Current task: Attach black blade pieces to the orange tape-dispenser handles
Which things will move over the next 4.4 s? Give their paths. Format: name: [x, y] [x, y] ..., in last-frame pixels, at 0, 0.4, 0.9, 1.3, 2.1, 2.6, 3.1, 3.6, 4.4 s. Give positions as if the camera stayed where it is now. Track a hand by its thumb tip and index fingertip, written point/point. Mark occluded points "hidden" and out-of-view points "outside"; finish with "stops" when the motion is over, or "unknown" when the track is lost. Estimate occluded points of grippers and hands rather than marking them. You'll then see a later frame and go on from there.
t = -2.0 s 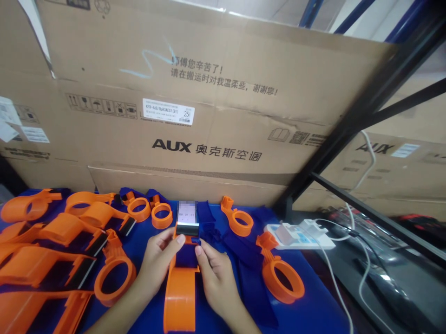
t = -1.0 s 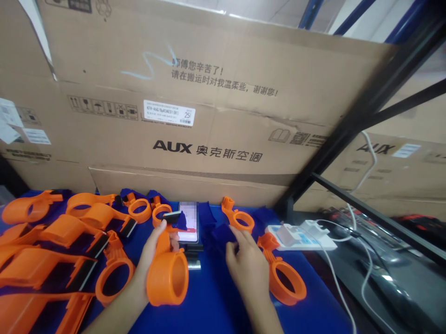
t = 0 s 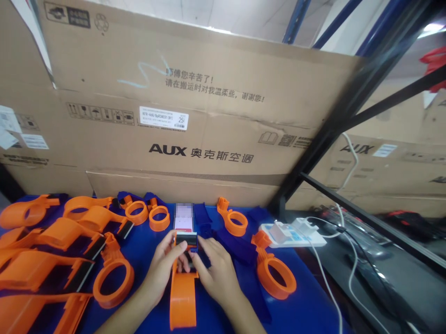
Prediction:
orange tape-dispenser handle: [183, 289] [182, 292] [182, 293] [178, 292] [184, 294] [177, 296] [178, 297] [183, 302] [168, 292]
black blade piece: [186, 239] [184, 240] [185, 240] [183, 238] [181, 239] [182, 238] [183, 240] [190, 242] [197, 245]
small blue plastic end cap: [197, 243] [195, 245] [195, 247] [192, 245] [192, 244] [194, 244] [217, 241] hidden hidden
left hand: [187, 240]/[188, 239] [188, 240]/[187, 240] [190, 241]/[188, 240] [188, 239]/[186, 233] [189, 241]/[189, 241] [188, 241]/[189, 238] [189, 242]/[187, 237] [195, 248]/[194, 241] [177, 230]/[178, 234]
right hand: [195, 251]/[192, 235] [196, 254]/[193, 233] [198, 255]/[193, 232] [194, 255]/[187, 233] [195, 256]/[190, 237] [199, 249]/[192, 236] [217, 239]/[215, 238] [198, 256]/[190, 241] [200, 251]/[195, 246]

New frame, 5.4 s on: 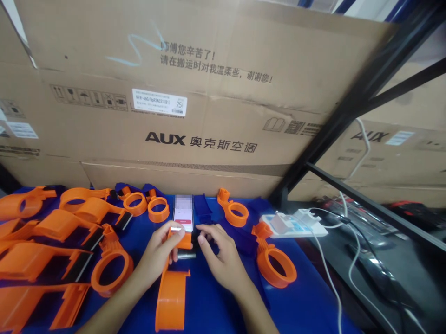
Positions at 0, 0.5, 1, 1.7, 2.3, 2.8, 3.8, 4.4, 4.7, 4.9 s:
orange tape-dispenser handle: [171, 289] [176, 292] [152, 270] [161, 274] [160, 273] [172, 272] [126, 282] [125, 250] stops
orange tape-dispenser handle: [111, 268] [111, 268] [111, 268] [111, 268] [111, 268] [111, 268] [100, 275] [91, 283] stops
silver metal blade: [177, 228] [194, 238] [182, 256] [173, 251] [173, 253] [173, 254] [172, 259] stops
left hand: [184, 229]/[185, 234] [191, 241]/[189, 238] [151, 212]/[156, 211] [162, 216]/[165, 215] [161, 215]/[163, 214] [169, 218]/[174, 220] [99, 296]/[113, 267] [157, 219]/[162, 208] [157, 218]/[159, 217] [153, 220]/[161, 219]
right hand: [201, 236]/[196, 230] [200, 239]/[199, 240] [190, 255]/[186, 258] [187, 258]/[177, 247] [189, 256]/[175, 249] [180, 289]/[178, 239] [134, 269]/[137, 253] [162, 265]/[153, 260] [178, 244]/[169, 248] [187, 234]/[176, 230]

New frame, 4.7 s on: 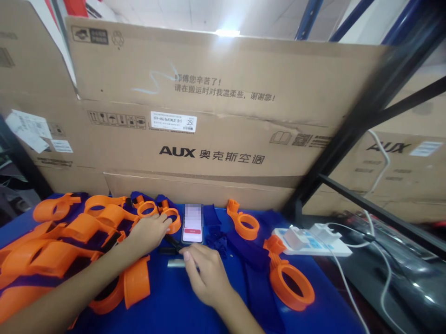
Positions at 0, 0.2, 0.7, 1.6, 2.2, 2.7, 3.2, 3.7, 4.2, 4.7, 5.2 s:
orange tape-dispenser handle: [171, 220] [172, 221] [197, 249] [184, 280] [194, 279] [183, 280] [160, 272] [175, 271] [180, 277] [187, 278] [191, 284]
black blade piece: hidden hidden hidden [187, 226] [193, 231] [188, 228] [169, 217] [179, 219] [184, 228] [185, 228] [188, 234]
blue plastic side cover: hidden hidden [206, 231] [198, 255] [204, 253] [196, 252] [217, 238] [243, 236] [248, 239] stops
small blue plastic end cap: hidden hidden [195, 212] [198, 229] [198, 230] [199, 231] [193, 227] [187, 224] [193, 232] [194, 231] [198, 237]
left hand: [167, 226]/[169, 226] [164, 228]/[171, 228] [193, 274]/[212, 259] [184, 224]/[186, 217] [196, 235]/[198, 230] [188, 227]/[194, 228] [169, 218]/[181, 226] [177, 220]/[181, 233] [183, 223]/[180, 236] [186, 223]/[187, 233] [196, 233]/[197, 237]
right hand: [187, 252]/[178, 256] [196, 243]/[186, 238] [205, 233]/[201, 219] [194, 264]/[193, 266] [197, 241]/[197, 249] [196, 241]/[192, 248] [221, 226]/[214, 218] [247, 229]/[242, 215] [236, 242]/[234, 235] [205, 244]/[202, 224] [201, 247]/[196, 231]

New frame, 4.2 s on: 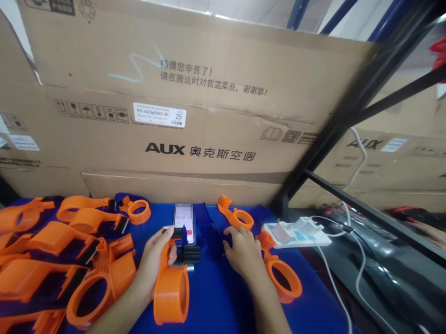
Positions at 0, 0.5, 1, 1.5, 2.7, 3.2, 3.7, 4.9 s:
orange tape-dispenser handle: [171, 286] [178, 287] [183, 292] [183, 292] [183, 293] [181, 297] [180, 300] [188, 311]
black blade piece: [174, 231] [175, 231] [179, 237] [177, 235] [175, 237] [177, 238] [178, 240] [209, 236]
small blue plastic end cap: [184, 235] [185, 234] [190, 240] [188, 238] [187, 238] [189, 241] [190, 244] hidden
left hand: [173, 226]/[171, 240] [177, 226]/[177, 236] [187, 236]/[188, 239] [185, 233]/[184, 237] [186, 236]/[187, 241] [187, 237]/[188, 240] [189, 240]/[188, 244] [197, 247]/[195, 241]
right hand: [228, 240]/[226, 233] [198, 247]/[194, 226] [192, 250]/[187, 234] [191, 249]/[187, 231] [192, 254]/[187, 231] [193, 252]/[188, 234] [194, 253]/[188, 239] [207, 236]/[202, 230]

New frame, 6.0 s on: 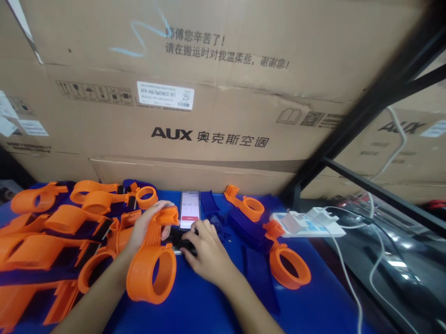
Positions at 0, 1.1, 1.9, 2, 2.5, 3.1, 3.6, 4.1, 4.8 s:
orange tape-dispenser handle: [151, 264] [181, 286] [159, 262] [160, 263] [162, 263] [201, 223] [199, 226] [194, 229] [170, 221]
orange tape-dispenser handle with blue cover: [146, 197] [146, 197] [146, 197] [146, 197] [146, 197] [146, 197] [144, 199] [144, 199] [129, 169]
silver metal blade: [167, 206] [190, 225] [187, 250] [188, 251] [192, 252] stops
left hand: [164, 200]/[174, 205] [193, 224]/[195, 222] [162, 202]/[169, 204] [163, 202]/[170, 205] [168, 204]/[174, 208] [158, 204]/[167, 192] [138, 208]/[143, 198] [133, 205]/[135, 205] [129, 184]/[128, 172]
right hand: [184, 248]/[183, 241] [194, 229]/[190, 230] [192, 250]/[188, 252] [194, 250]/[193, 252] [199, 252]/[199, 251] [200, 233]/[208, 203] [200, 228]/[206, 203] [195, 234]/[201, 207] [167, 222]/[173, 202]

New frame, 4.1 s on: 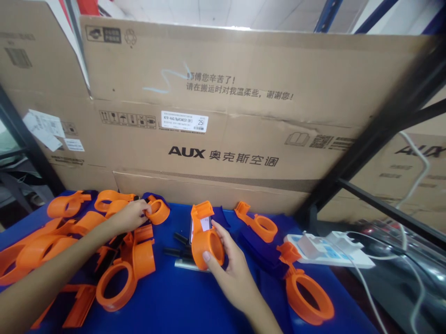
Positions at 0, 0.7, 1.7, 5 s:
orange tape-dispenser handle: [206, 244] [183, 235] [170, 204] [170, 204]
orange tape-dispenser handle with blue cover: [157, 211] [149, 183] [214, 316] [224, 320]
orange dispenser handle with black blade: [118, 209] hidden [148, 288] [181, 266]
orange tape-dispenser handle: [59, 306] [59, 306] [59, 306] [100, 287]
left hand: [147, 217]/[149, 216] [149, 197]/[148, 185] [201, 331]/[215, 329] [86, 287]/[102, 270]
right hand: [207, 249]/[213, 222] [180, 235]/[186, 216] outside/[213, 281] unknown

